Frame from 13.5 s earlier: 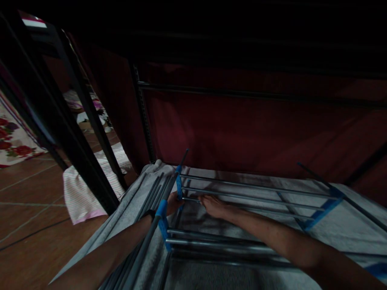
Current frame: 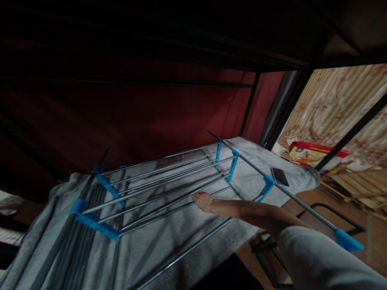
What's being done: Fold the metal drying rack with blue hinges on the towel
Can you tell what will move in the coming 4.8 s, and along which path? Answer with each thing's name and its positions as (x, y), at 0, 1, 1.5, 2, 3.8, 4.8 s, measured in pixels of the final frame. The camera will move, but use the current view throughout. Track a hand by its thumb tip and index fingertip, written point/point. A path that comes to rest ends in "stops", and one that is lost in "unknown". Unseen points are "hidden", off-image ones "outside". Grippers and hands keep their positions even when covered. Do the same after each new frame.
metal drying rack with blue hinges: hidden (181, 195) (181, 191) (182, 191) (188, 189) (187, 188)

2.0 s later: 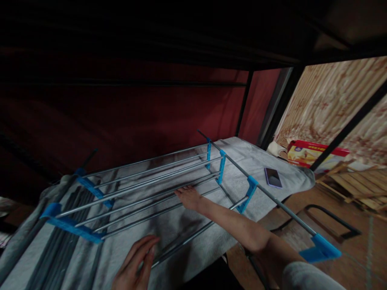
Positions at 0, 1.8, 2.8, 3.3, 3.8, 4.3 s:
left hand: (154, 252)/(158, 240) (202, 181)/(210, 175) (209, 175)/(214, 171) (211, 176)/(214, 174) (201, 182)/(202, 181) (189, 204)/(192, 205)

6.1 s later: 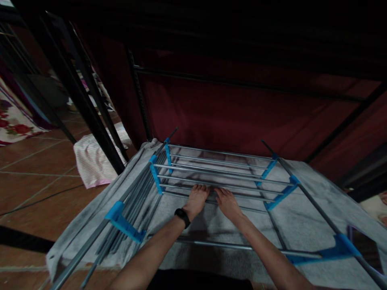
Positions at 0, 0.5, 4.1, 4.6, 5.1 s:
metal drying rack with blue hinges: (219, 190) (218, 191) (216, 188) (212, 188) (209, 187)
left hand: (205, 193)/(210, 191) (162, 196)/(160, 190) (241, 203)/(247, 203) unknown

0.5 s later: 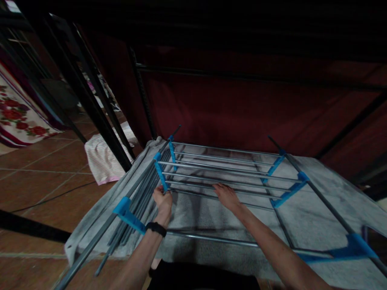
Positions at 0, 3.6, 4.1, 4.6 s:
metal drying rack with blue hinges: (223, 188) (220, 185) (217, 185) (213, 184)
left hand: (167, 192)/(165, 187) (246, 200)/(253, 200) unknown

